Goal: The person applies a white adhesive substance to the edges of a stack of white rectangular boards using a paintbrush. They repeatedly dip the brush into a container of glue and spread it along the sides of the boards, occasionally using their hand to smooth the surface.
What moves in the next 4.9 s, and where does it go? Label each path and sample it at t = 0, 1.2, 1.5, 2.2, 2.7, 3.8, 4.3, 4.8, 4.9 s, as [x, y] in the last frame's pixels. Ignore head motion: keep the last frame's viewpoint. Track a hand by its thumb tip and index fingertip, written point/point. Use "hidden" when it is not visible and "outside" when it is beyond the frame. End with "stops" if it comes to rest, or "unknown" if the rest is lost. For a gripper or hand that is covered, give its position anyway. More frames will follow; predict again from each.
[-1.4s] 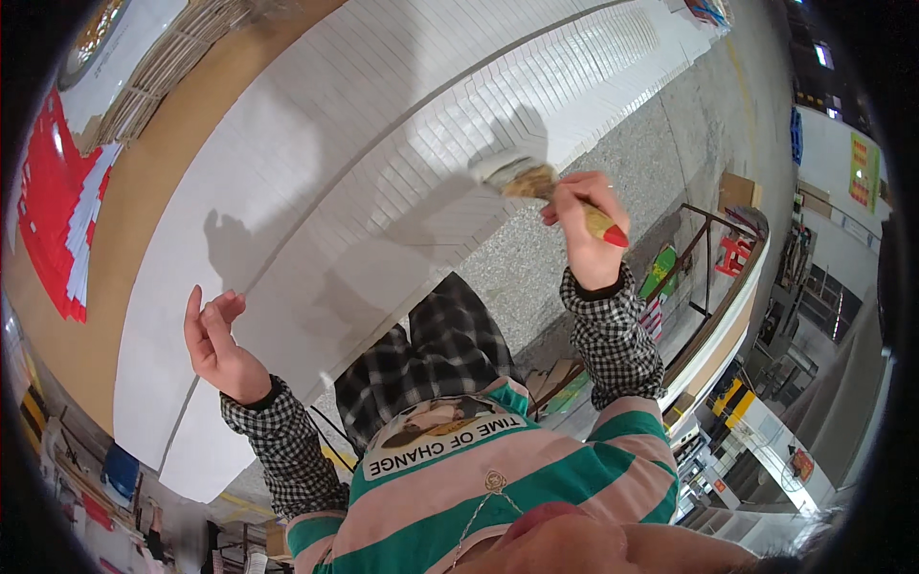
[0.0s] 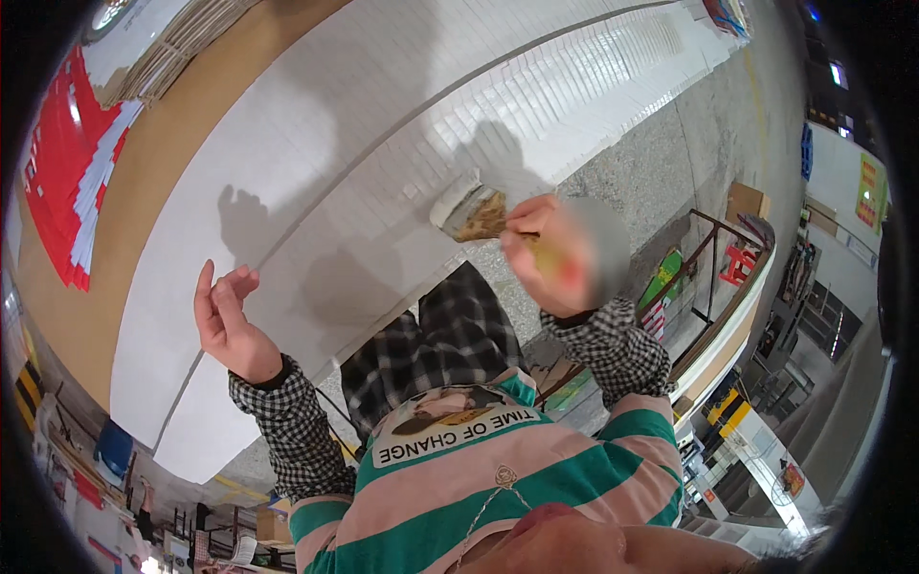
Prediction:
wooden paintbrush with red tip: [503, 224] [527, 203] [528, 219] [526, 196] [485, 190] [649, 124] [647, 116] [663, 89] [675, 112]
left hand: [220, 286]/[212, 262] [216, 297]/[211, 273] [219, 302]/[204, 270] [228, 314]/[209, 277] [232, 311]/[213, 274] [224, 294]/[209, 275] [339, 182]/[307, 148] [472, 150]/[442, 92] [534, 105]/[505, 57]
right hand: [516, 231]/[521, 219] [558, 209]/[557, 214] [542, 224]/[541, 228] [548, 205]/[547, 209] [499, 208]/[501, 199] [638, 150]/[632, 149] [642, 117]/[651, 120] [669, 94]/[672, 90] [684, 114]/[685, 112]

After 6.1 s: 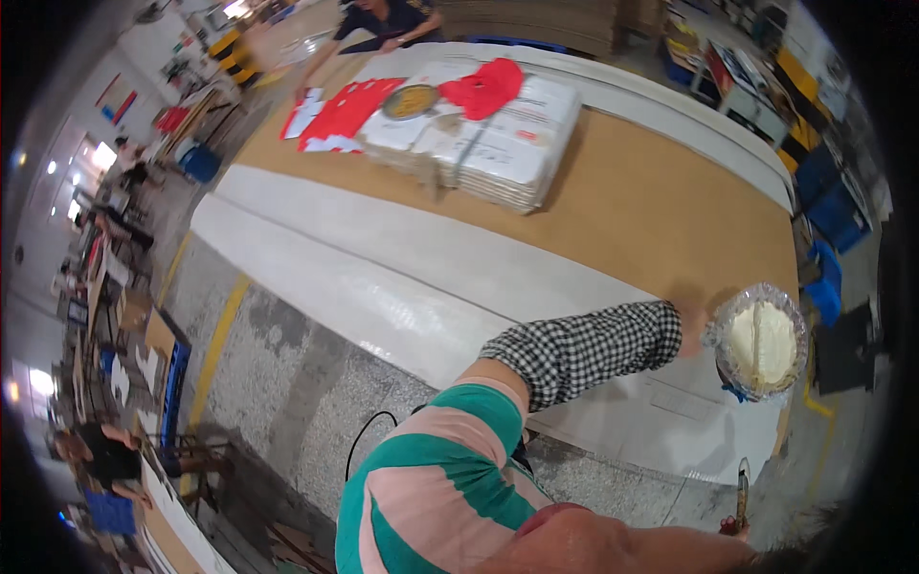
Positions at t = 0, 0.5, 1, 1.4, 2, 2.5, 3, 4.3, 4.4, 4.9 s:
wooden paintbrush with red tip: [742, 502] [618, 328] [404, 198] [328, 174] [323, 193] [315, 195] [356, 242] [374, 274] [395, 272] [382, 286]
plastic-lined glue pot with handle: [760, 342] [381, 237] [299, 201] [314, 192] [316, 204] [310, 203] [317, 195] stops
left hand: [684, 338]/[690, 326] [345, 282]/[342, 271] [268, 243]/[265, 236] [280, 217]/[281, 209] [287, 211]/[289, 204] [283, 209]/[291, 194] [259, 222]/[257, 232] [295, 235]/[298, 245] [295, 235]/[298, 245] [312, 241]/[314, 251]
right hand: [751, 520]/[745, 516] [625, 340]/[645, 328] [406, 196]/[419, 189] [332, 167]/[337, 165] [325, 186]/[330, 189] [320, 184]/[324, 189] [368, 238]/[372, 240] [372, 280]/[372, 280] [394, 277]/[392, 279] [385, 292]/[386, 290]

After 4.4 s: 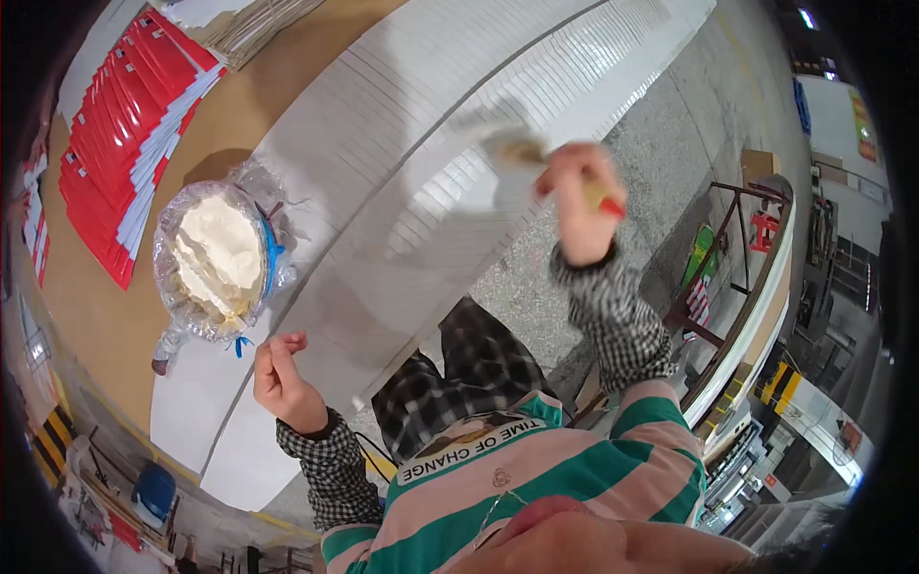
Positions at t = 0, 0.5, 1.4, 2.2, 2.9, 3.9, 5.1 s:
wooden paintbrush with red tip: [543, 158] [529, 198] [517, 167] [448, 209] [419, 243] [353, 308] [471, 200]
left hand: [275, 342]/[295, 342] [313, 306]/[333, 311] [302, 314]/[321, 316] [272, 324]/[290, 323] [266, 336]/[281, 338] [214, 363]/[231, 361] [142, 369]/[123, 352]
right hand: [560, 165]/[554, 170] [548, 197]/[546, 194] [536, 176]/[537, 168] [465, 227]/[462, 207] [440, 243]/[436, 246] [370, 305]/[370, 304] [487, 212]/[487, 212]

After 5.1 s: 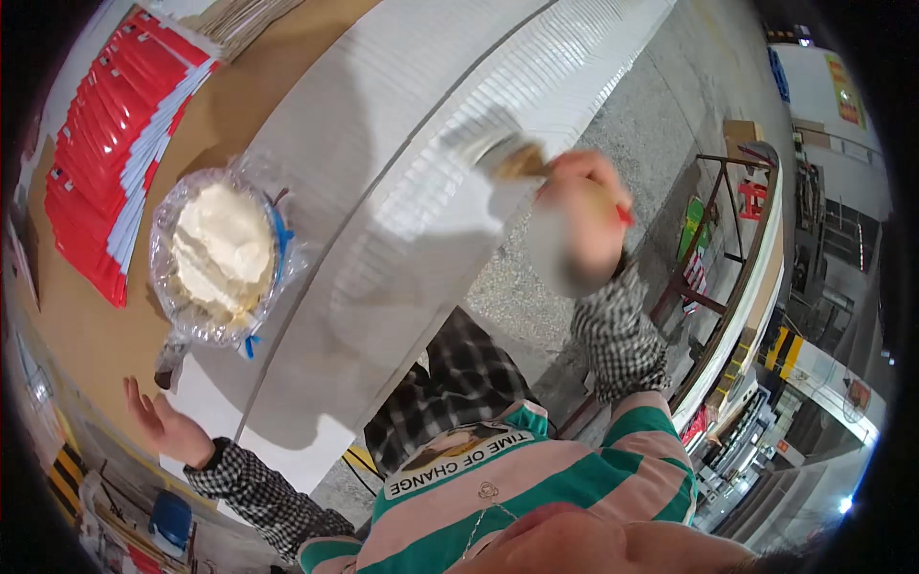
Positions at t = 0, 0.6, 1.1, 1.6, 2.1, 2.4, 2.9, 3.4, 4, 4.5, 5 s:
wooden paintbrush with red tip: [543, 168] [584, 129] [539, 182] [537, 172] [452, 292] [439, 311] [438, 295] [496, 242] [528, 191] [463, 256] [487, 233]
left hand: [155, 399]/[129, 381] [176, 401]/[167, 382] [178, 392]/[170, 371] [174, 405]/[168, 384] [174, 417]/[169, 395] [174, 427]/[167, 405] [172, 433]/[165, 413] [171, 429]/[166, 410] [172, 415]/[166, 393] [172, 418]/[167, 398] [170, 405]/[156, 384]
right hand: [559, 179]/[559, 179] [596, 136]/[597, 130] [552, 196]/[553, 193] [551, 185]/[555, 183] [468, 297]/[467, 296] [461, 308]/[464, 299] [443, 326]/[449, 318] [498, 260]/[499, 259] [532, 207]/[537, 203] [474, 265]/[480, 264] [509, 229]/[514, 226]

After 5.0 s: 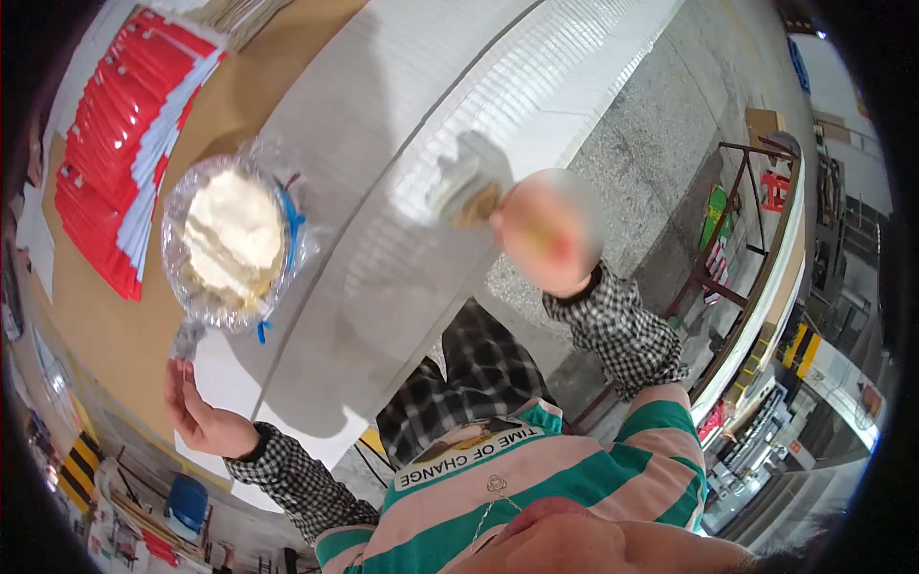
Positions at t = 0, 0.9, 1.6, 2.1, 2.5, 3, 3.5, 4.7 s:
wooden paintbrush with red tip: [491, 210] [674, 199] [665, 215] [649, 211] [676, 218] [671, 227] [665, 229] [582, 257]
left hand: [180, 386]/[167, 366] [562, 137]/[558, 93] [395, 343]/[366, 303] [295, 435]/[269, 435] [445, 209]/[424, 152] [603, 95]/[599, 58] [606, 80]/[594, 46] [325, 424]/[293, 408]
right hand: [513, 206]/[519, 203] [700, 204]/[688, 206] [696, 219]/[682, 220] [679, 214]/[666, 215] [697, 222]/[685, 222] [691, 229]/[681, 231] [685, 231]/[674, 233] [628, 265]/[612, 256]

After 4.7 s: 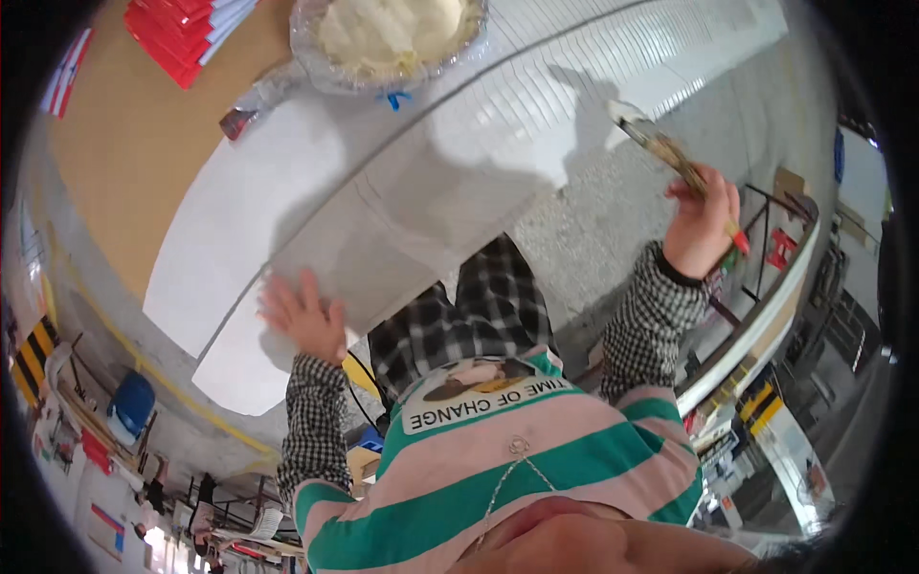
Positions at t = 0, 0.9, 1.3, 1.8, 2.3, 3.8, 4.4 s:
wooden paintbrush with red tip: [678, 162] outside outside [619, 70] [459, 245] [595, 150] [564, 167]
left hand: [332, 297]/[302, 269] [256, 324]/[240, 316] [265, 306]/[248, 296] [276, 286]/[263, 273] [274, 280]/[263, 267] [271, 269]/[263, 256] [265, 278]/[256, 266]
right hand: [716, 177]/[700, 171] outside outside [664, 64]/[653, 57] [485, 244]/[490, 235] [601, 165]/[602, 161] [566, 190]/[568, 190]

